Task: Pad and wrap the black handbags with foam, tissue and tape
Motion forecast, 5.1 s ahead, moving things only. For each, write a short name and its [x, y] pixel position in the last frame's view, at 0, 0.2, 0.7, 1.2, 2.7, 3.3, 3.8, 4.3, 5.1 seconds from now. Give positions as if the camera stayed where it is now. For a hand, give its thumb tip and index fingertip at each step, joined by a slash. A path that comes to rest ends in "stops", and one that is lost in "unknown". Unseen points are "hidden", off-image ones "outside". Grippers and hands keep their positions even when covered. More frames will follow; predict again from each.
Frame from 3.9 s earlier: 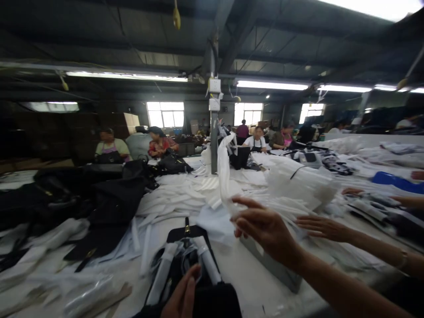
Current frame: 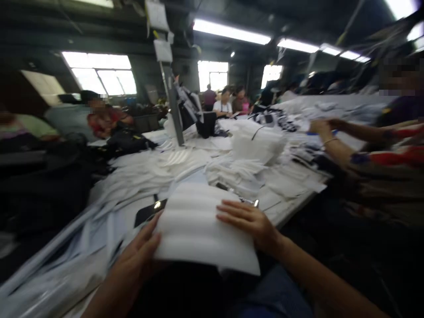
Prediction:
black handbag with wrapped straps: [182, 269] [182, 269] [177, 283] [188, 290] [190, 292] [182, 307] [184, 316] [192, 311] [202, 294]
white foam sheet: [204, 228] [218, 220] [222, 227] hidden [189, 236] [185, 228] [182, 240] [164, 262] [144, 275]
left hand: [159, 232]/[161, 217] [94, 266]/[99, 261] [131, 281]/[144, 267] [146, 290]/[160, 277] [169, 250]/[179, 236] [168, 285]/[182, 256] [161, 299]/[176, 275] outside outside/[108, 312]
right hand: [238, 227]/[220, 221] [251, 221]/[226, 209] [249, 234]/[228, 226] unknown

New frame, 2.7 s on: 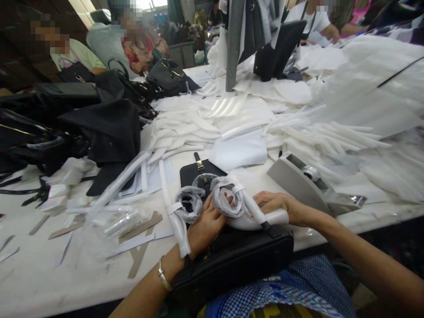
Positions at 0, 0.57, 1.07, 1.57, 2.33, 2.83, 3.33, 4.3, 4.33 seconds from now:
black handbag with wrapped straps: [225, 234] [218, 237] [218, 242] [222, 242] [227, 240] [214, 226] [202, 213] [220, 230] [221, 230]
white foam sheet: [252, 214] [245, 202] [240, 214] [222, 229] [207, 235] [207, 228] [206, 221] [215, 228] [214, 228]
left hand: [226, 219]/[237, 208] [223, 247]/[239, 227] [218, 258]/[233, 243] [180, 281]/[186, 271] [169, 251]/[174, 246] unknown
right hand: [265, 222]/[256, 220] [290, 214]/[281, 204] [269, 261]/[259, 237] [267, 255]/[260, 238] [223, 200]/[223, 204] unknown

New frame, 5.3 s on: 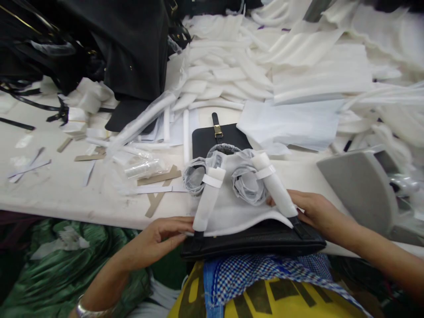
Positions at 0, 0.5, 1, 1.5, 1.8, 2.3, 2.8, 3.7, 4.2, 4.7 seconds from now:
black handbag with wrapped straps: [240, 201] [238, 202] [242, 212] [239, 207] [243, 206] [240, 207] [241, 209] [241, 202] [244, 204] [237, 210]
white foam sheet: [237, 203] [240, 201] [237, 211] [233, 214] [237, 213] [238, 209] [238, 212] [235, 203] [235, 200] [236, 196]
left hand: [186, 237]/[198, 234] [183, 239]/[193, 232] [188, 269]/[198, 240] [191, 197]/[189, 185] [199, 194]/[194, 183] [187, 205]/[177, 188] [186, 245]/[198, 252] [190, 239]/[197, 248] [193, 233]/[198, 236] [180, 253]/[191, 237]
right hand: [283, 208]/[269, 207] [287, 209]/[277, 214] [311, 247]/[286, 229] unknown

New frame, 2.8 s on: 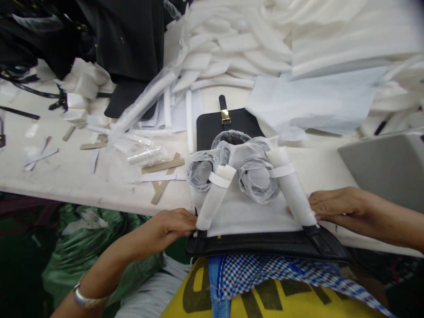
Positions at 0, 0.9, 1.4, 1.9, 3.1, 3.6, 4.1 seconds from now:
black handbag with wrapped straps: [248, 199] [250, 193] [253, 194] [243, 201] [245, 196] [248, 211] [258, 213]
white foam sheet: [246, 203] [242, 193] [243, 190] [244, 185] [259, 198] stops
left hand: [191, 232]/[203, 239] [195, 226]/[202, 235] [198, 220]/[203, 224] [185, 239]/[196, 224] [209, 231]/[206, 225] [206, 230]/[205, 215] [226, 239]/[226, 232]
right hand: [316, 220]/[295, 218] [307, 218]/[285, 212] [300, 213]/[296, 217] [315, 222]/[304, 226] [306, 226]/[298, 225] [307, 223]/[293, 216] [308, 216]/[291, 202]

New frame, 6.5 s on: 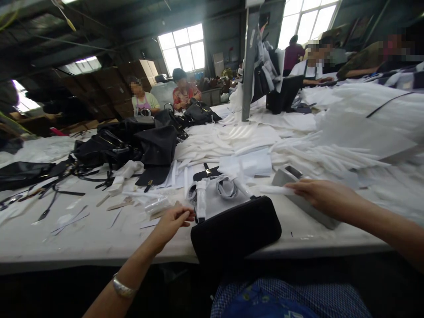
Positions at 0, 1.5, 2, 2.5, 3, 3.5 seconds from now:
long foam strip in clear plastic: [262, 190] [235, 216] [222, 225] [222, 214] [224, 203] [224, 203]
left hand: [194, 210]/[195, 213] [215, 221]/[220, 216] [178, 234]/[173, 240] [176, 244]/[181, 221] [198, 245]/[185, 221] [241, 217]/[229, 214]
right hand: [296, 190]/[287, 184] [238, 204]/[238, 207] [258, 200]/[257, 201] [273, 211]/[256, 196] [281, 219]/[264, 207] [287, 227]/[279, 210]

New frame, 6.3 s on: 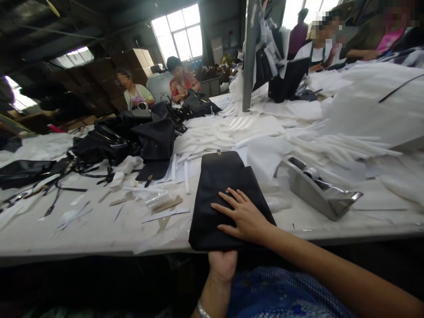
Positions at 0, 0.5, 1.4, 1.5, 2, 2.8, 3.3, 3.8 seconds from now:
white tissue paper sheet: [260, 157] [260, 157] [255, 158] [255, 158] [260, 146] [244, 132] [250, 151] [252, 150]
left hand: [216, 224]/[221, 212] [226, 218]/[224, 199] [230, 215]/[227, 196] [230, 215]/[228, 196] [228, 213]/[225, 195] [231, 215]/[227, 195] stops
right hand: [220, 228]/[212, 205] [229, 226]/[219, 208] [268, 152]/[265, 148] [268, 154]/[265, 146] [273, 132]/[274, 129] [256, 145]/[246, 144] [260, 147]/[262, 147] [266, 154]/[272, 154]

